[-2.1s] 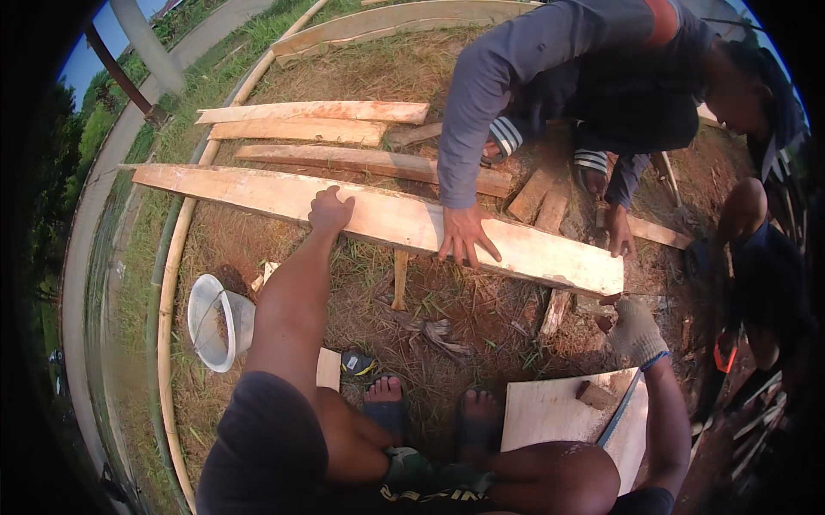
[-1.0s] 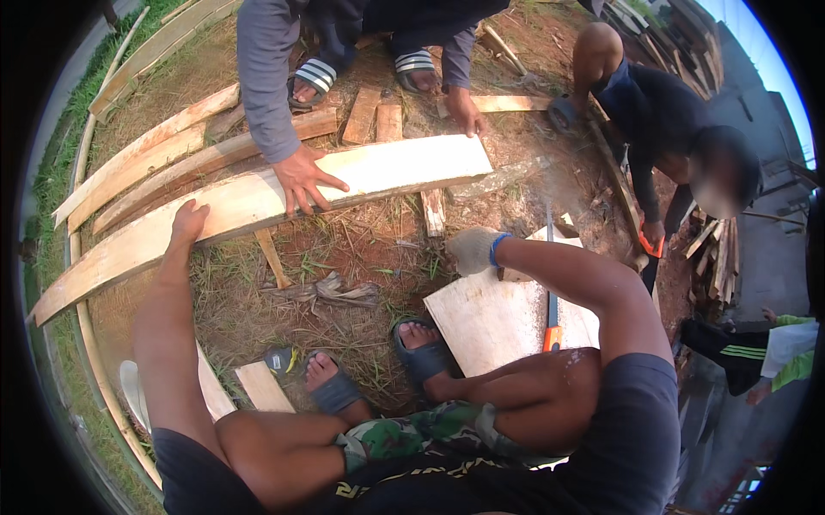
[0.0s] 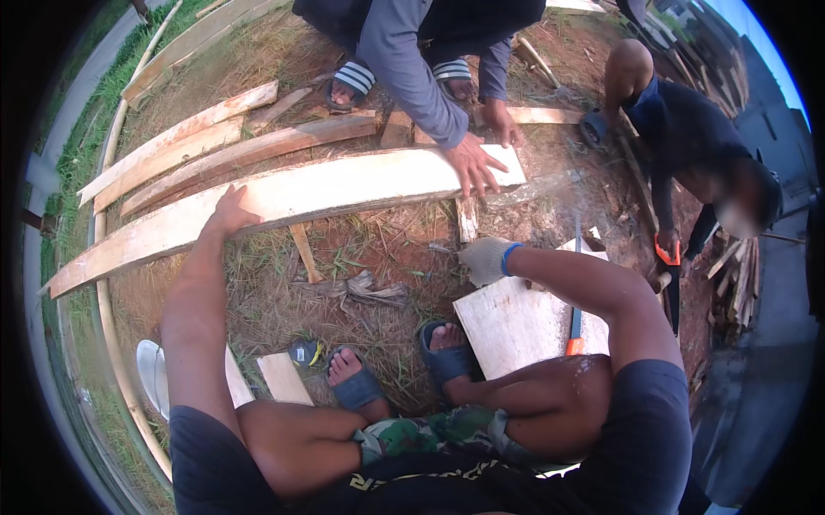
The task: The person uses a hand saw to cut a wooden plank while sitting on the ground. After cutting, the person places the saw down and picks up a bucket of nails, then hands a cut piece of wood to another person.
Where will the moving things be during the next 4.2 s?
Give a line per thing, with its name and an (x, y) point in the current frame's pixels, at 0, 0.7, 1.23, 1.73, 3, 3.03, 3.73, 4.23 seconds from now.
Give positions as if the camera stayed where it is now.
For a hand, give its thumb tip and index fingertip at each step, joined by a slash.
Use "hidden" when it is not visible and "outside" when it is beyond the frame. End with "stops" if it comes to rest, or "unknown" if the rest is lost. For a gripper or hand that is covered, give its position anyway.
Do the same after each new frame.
white plastic bucket of nails: (155, 377) (155, 377) (175, 378) (213, 324) (260, 291) (259, 291) (253, 293) (257, 285)
left hand: (260, 224)/(243, 186) (152, 273)/(133, 268) (143, 377)/(143, 393) (143, 322)/(137, 334) (253, 275)/(249, 270) (252, 270)/(247, 265) (223, 218)/(229, 204) (191, 279)/(190, 269)
right hand: (479, 274)/(474, 266) (471, 265)/(476, 259) (462, 264)/(459, 260) (461, 266)/(453, 257) (469, 277)/(468, 270) (469, 277)/(468, 269) (472, 273)/(472, 267) (482, 277)/(486, 266)

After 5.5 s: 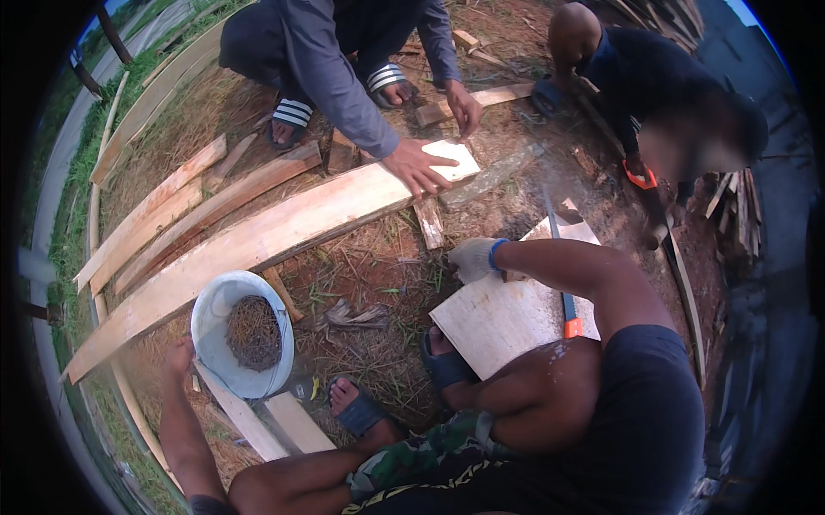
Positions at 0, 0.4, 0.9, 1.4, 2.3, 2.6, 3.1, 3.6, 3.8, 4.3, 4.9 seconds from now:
left hand: (191, 340)/(197, 344) (191, 336)/(196, 342) (191, 339)/(197, 345) (190, 336)/(196, 343) (201, 325)/(203, 334) (196, 327)/(199, 338) (198, 326)/(200, 335) (170, 318)/(166, 318) (174, 269)/(161, 265) (276, 226)/(264, 201) (286, 224)/(271, 206)

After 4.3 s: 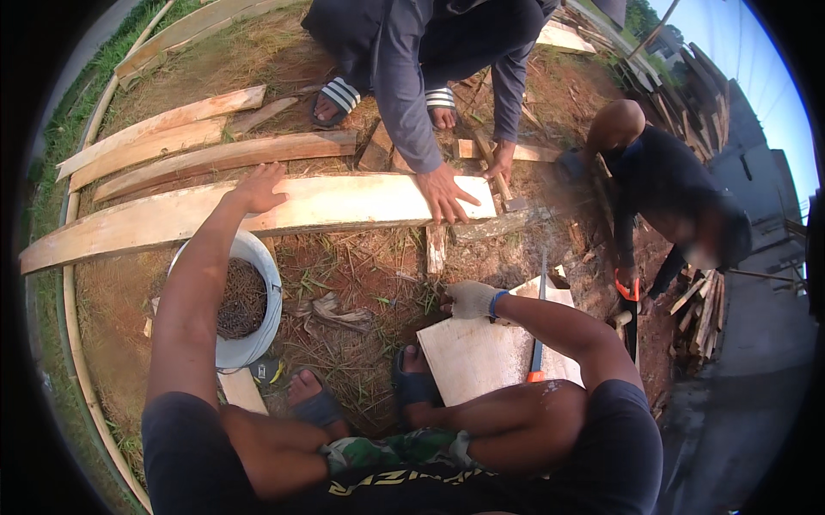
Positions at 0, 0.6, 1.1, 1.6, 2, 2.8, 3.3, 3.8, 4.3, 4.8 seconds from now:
left hand: (285, 197)/(280, 167) (297, 199)/(285, 175) (297, 219)/(279, 178) (278, 249)/(282, 176) unknown
right hand: (447, 309)/(451, 304) (448, 313)/(448, 305) (364, 237)/(348, 185) (352, 232)/(329, 184) unknown

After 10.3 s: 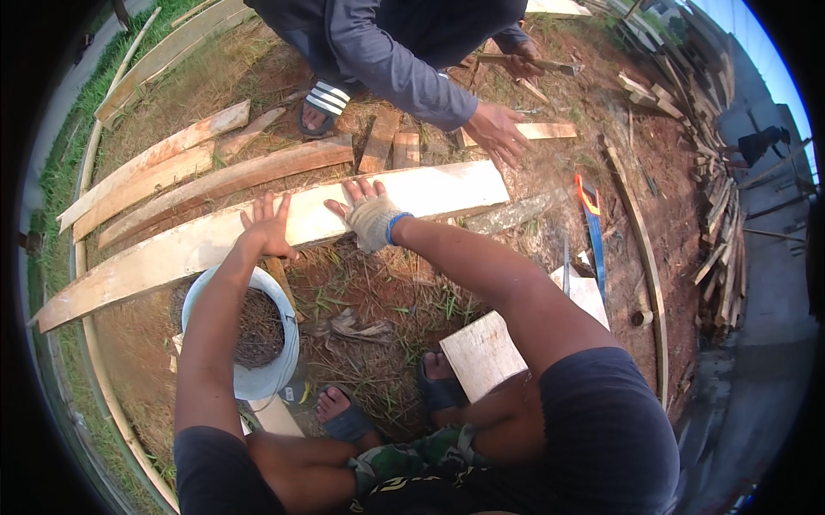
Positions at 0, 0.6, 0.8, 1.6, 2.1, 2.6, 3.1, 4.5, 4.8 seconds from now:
left hand: (293, 261)/(285, 191) (264, 223)/(247, 195) (203, 237)/(196, 229) (190, 305)/(192, 305) (193, 300)/(194, 295) (191, 304)/(192, 297) (199, 300)/(196, 296) stops
right hand: (363, 244)/(330, 199) (419, 239)/(392, 202) (450, 251)/(424, 214) (479, 297)/(479, 286) (483, 298)/(477, 290) (481, 295)/(474, 287) (484, 295)/(479, 287) (489, 296)/(486, 285) (487, 293)/(483, 282)

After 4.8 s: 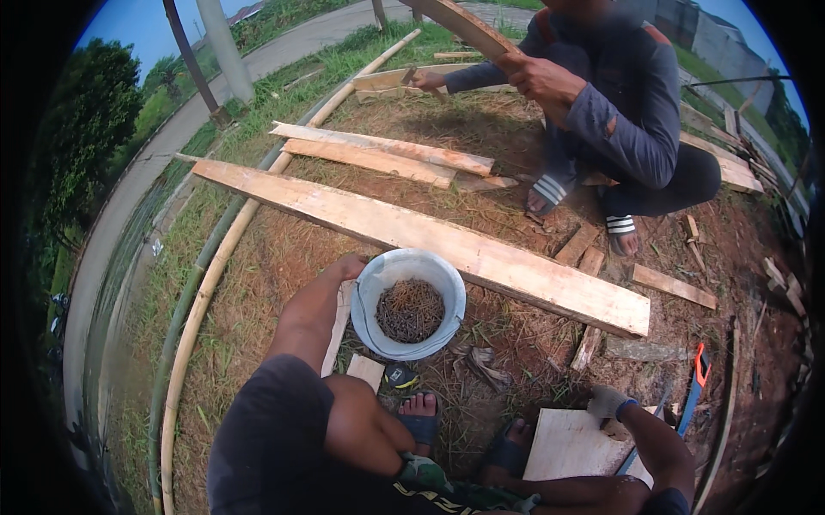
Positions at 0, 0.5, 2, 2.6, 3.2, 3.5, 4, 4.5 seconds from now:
left hand: (374, 272)/(369, 267) (374, 274)/(370, 269) (377, 272)/(373, 268) (379, 275)/(381, 272) (376, 268)/(382, 267) (366, 276)/(376, 271) (383, 276)/(389, 272) (382, 273)/(387, 266)

